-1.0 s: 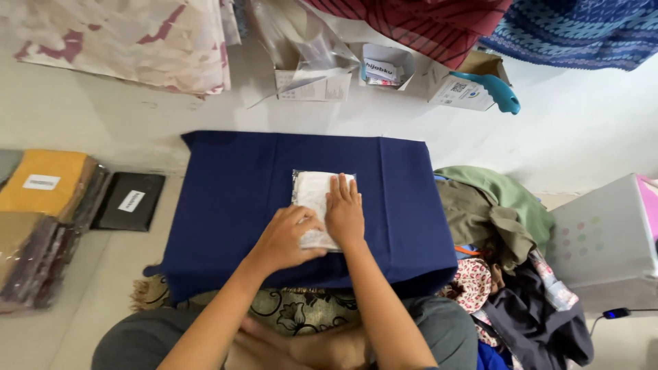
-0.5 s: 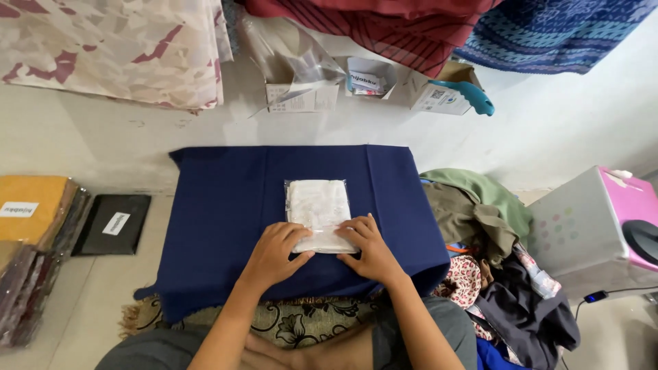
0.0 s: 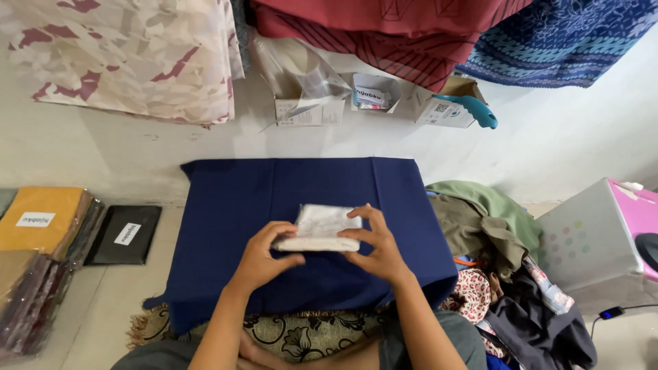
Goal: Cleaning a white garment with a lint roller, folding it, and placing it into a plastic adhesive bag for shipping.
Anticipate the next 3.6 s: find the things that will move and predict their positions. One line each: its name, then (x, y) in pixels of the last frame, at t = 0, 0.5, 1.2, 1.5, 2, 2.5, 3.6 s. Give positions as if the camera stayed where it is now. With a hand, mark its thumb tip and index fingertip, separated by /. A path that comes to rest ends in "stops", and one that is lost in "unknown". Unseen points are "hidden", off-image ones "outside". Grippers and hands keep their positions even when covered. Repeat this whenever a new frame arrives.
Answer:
white garment in clear plastic bag: (321, 229) (326, 237) (319, 235) (320, 233) (318, 234) (318, 244) (116, 211)
left hand: (305, 260)/(297, 230) (304, 210)/(285, 195) (320, 223)/(312, 201) (321, 221)/(313, 201) (318, 223)/(312, 204) (317, 217)/(306, 205) (102, 232)/(104, 231)
right hand: (341, 247)/(341, 235) (343, 202)/(358, 195) (317, 223)/(322, 203) (318, 221)/(324, 203) (317, 221)/(324, 204) (354, 215)/(358, 194) (379, 209)/(364, 205)

